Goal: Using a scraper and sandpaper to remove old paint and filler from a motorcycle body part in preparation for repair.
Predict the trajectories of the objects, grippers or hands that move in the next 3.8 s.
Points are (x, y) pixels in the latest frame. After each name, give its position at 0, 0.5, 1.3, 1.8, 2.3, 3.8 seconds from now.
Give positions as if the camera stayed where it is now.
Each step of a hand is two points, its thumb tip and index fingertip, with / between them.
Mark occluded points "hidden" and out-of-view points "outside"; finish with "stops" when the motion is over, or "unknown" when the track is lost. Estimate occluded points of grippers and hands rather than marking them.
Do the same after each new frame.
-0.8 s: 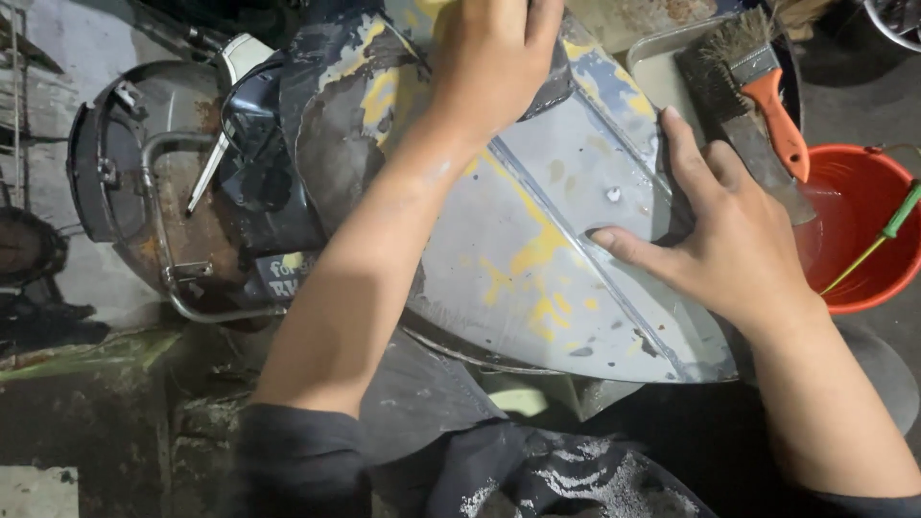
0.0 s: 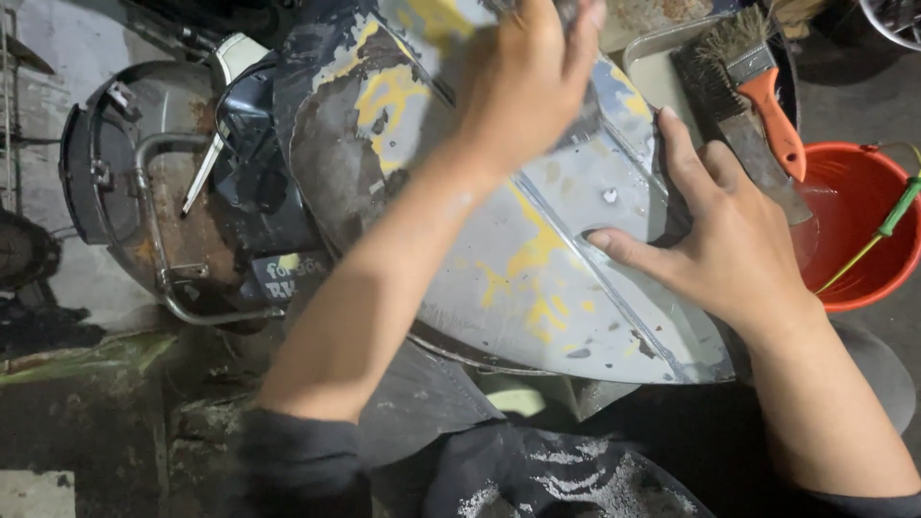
dark sandpaper block: (573, 79) (568, 88) (566, 85) (588, 100) (581, 97) (582, 93)
left hand: (594, 10)/(569, 8) (591, 19)/(565, 10) (586, 22)/(565, 9) (621, 42)/(582, 25) (599, 32)/(571, 43) (607, 39)/(576, 17)

